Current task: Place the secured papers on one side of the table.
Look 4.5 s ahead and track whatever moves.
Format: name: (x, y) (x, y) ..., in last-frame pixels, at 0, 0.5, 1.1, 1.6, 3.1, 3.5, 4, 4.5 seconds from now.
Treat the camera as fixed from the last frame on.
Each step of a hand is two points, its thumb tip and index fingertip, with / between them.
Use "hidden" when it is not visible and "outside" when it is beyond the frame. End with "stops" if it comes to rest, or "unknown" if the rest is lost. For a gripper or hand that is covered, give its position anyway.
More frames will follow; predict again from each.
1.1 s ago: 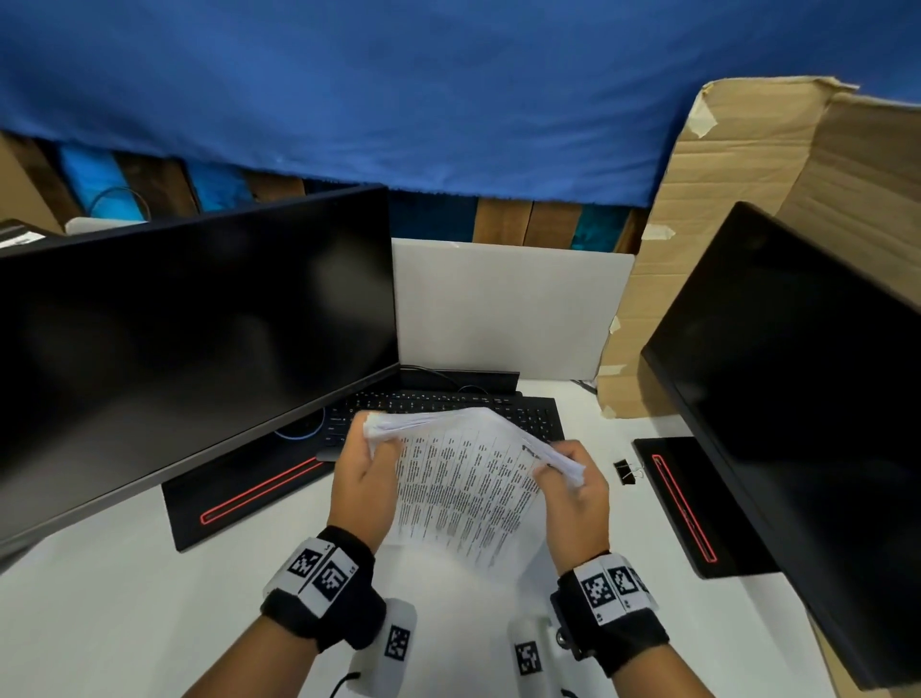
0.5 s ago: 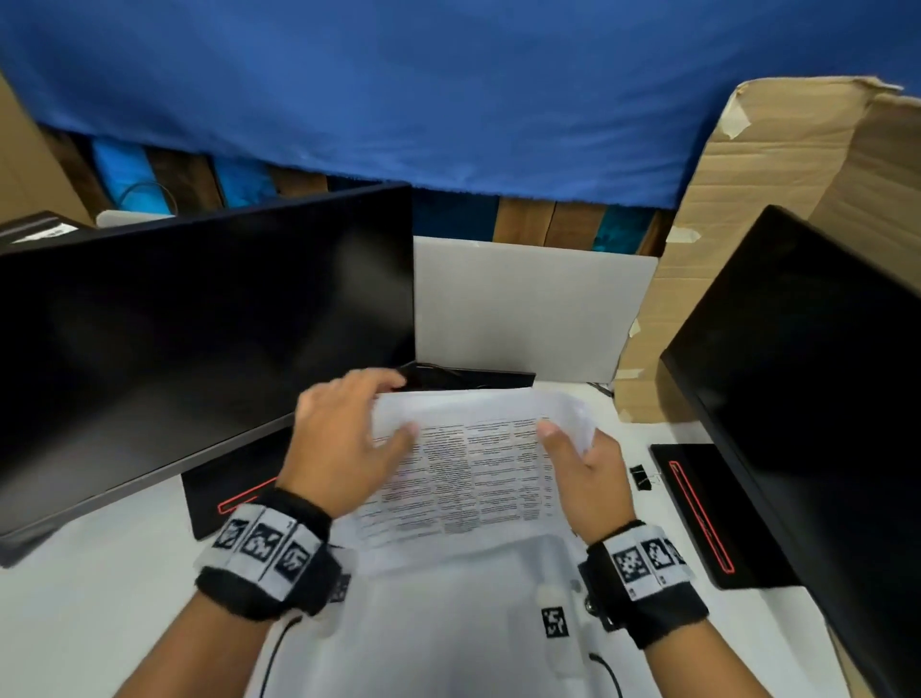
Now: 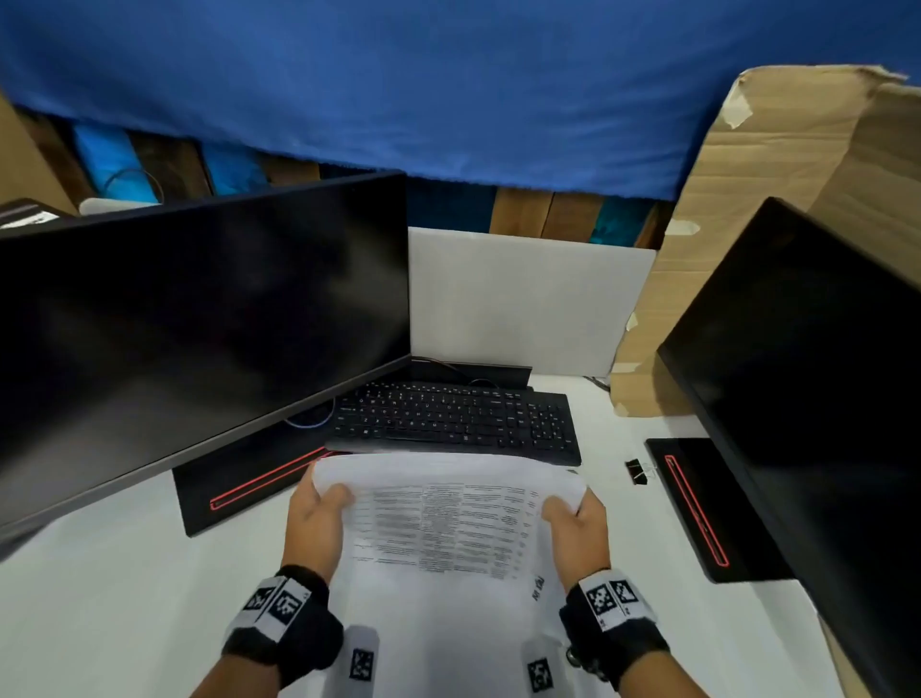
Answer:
stack of printed papers: (449, 521) (444, 515) (443, 517) (446, 519) (478, 511) (468, 498) (492, 507) (456, 581)
black binder clip: (636, 472) (636, 472) (636, 472) (636, 472) (636, 472) (636, 472) (572, 433) (447, 469)
left hand: (348, 493)/(360, 466) (344, 497)/(354, 475) (357, 488)/(348, 476) (342, 495)/(348, 489) (423, 439)/(411, 450) (410, 440)/(396, 447) (444, 446)/(429, 455) (426, 501)/(423, 504)
right hand: (551, 507)/(537, 484) (547, 509)/(547, 496) (563, 487)/(551, 485) (554, 520)/(541, 499) (577, 424)/(549, 433) (649, 465)/(658, 473) (574, 428)/(579, 436) (466, 468)/(470, 479)

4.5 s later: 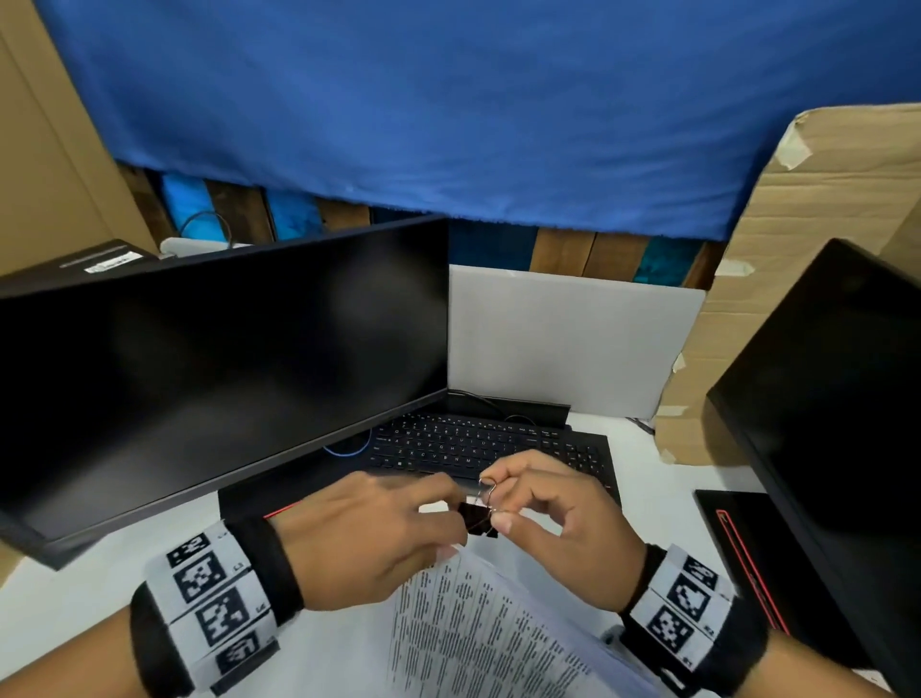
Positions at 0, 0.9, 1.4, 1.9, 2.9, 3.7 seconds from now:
stack of printed papers: (482, 640) (424, 649) (414, 646) (414, 647) (406, 645) (584, 603)
black binder clip: (478, 518) (454, 511) (441, 534) (438, 532) (450, 526) (572, 473)
left hand: (455, 550)/(451, 553) (406, 537)/(390, 546) (411, 508)/(384, 518) (412, 511)/(387, 519) (409, 507)/(379, 516) (509, 580)/(513, 586)
right hand: (497, 518)/(501, 530) (464, 495)/(476, 492) (450, 522)/(478, 517) (440, 548)/(446, 475) (444, 575)/(449, 553) (670, 628)/(667, 615)

